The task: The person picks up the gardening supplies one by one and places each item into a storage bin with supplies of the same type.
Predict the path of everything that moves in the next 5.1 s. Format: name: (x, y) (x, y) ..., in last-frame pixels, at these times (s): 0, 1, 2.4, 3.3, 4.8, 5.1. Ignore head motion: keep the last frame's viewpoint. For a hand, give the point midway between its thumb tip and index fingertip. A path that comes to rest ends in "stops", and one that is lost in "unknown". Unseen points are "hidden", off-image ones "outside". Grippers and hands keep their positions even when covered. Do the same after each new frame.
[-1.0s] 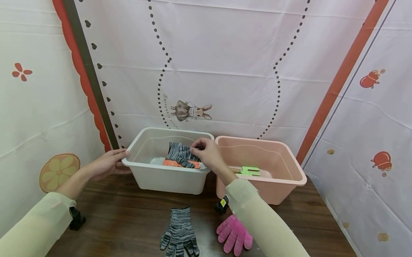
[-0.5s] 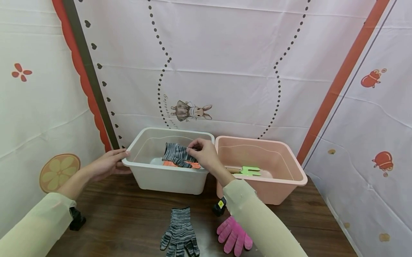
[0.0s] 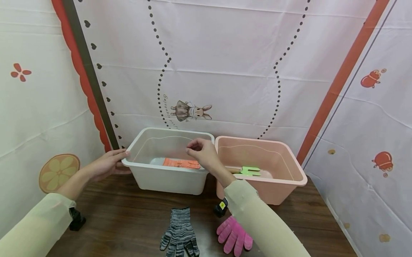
right hand: (184, 150) (187, 158) (178, 177) (177, 184) (177, 204) (177, 207)

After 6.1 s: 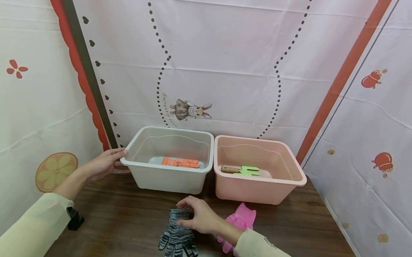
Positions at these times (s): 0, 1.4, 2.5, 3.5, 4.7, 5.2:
right hand: (174, 216) (172, 223) (174, 228) (176, 226) stops

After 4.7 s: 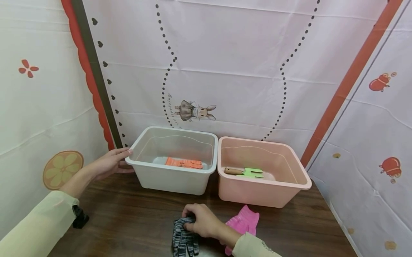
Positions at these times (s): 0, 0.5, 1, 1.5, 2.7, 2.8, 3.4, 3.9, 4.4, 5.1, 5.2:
gray striped knit glove: (185, 237) (183, 237) (182, 237) (182, 235) (185, 226) (185, 225) (184, 222) (184, 220) (186, 218) (187, 211) (187, 209)
right hand: (180, 225) (181, 225) (181, 225) (182, 223) (185, 214) (185, 212) (185, 209) (185, 207) (187, 205) (187, 198) (188, 196)

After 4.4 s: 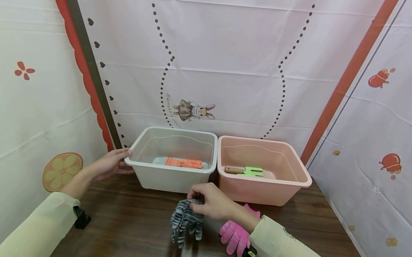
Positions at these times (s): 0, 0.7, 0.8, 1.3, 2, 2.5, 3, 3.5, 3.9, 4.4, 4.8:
gray striped knit glove: (186, 218) (187, 211) (187, 209) (189, 204) (191, 200) (192, 191) (196, 176) (199, 168) (200, 162) (200, 156) (200, 157)
right hand: (187, 205) (187, 198) (188, 196) (188, 191) (191, 187) (194, 179) (199, 164) (202, 157) (204, 152) (205, 147) (205, 148)

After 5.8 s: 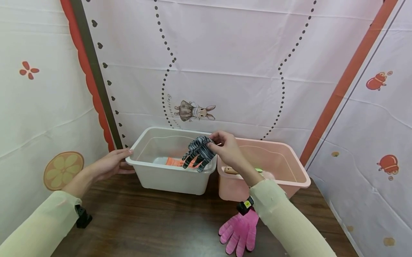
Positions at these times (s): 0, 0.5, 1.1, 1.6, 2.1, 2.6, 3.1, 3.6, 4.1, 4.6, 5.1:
gray striped knit glove: (200, 151) (200, 149) (195, 148) (191, 152) (189, 154) (187, 157) (187, 159) (187, 160) (187, 160) (186, 159) (192, 166)
right hand: (205, 143) (206, 141) (201, 140) (198, 145) (194, 148) (192, 151) (191, 154) stops

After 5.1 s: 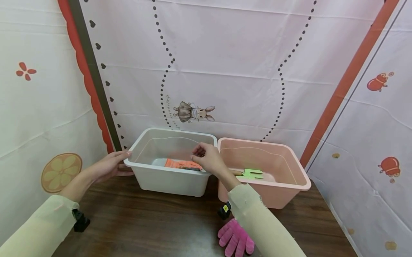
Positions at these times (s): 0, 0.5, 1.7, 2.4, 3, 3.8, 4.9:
right hand: (189, 156) (188, 156) (194, 147) (197, 165) (207, 180) (224, 196) (232, 211)

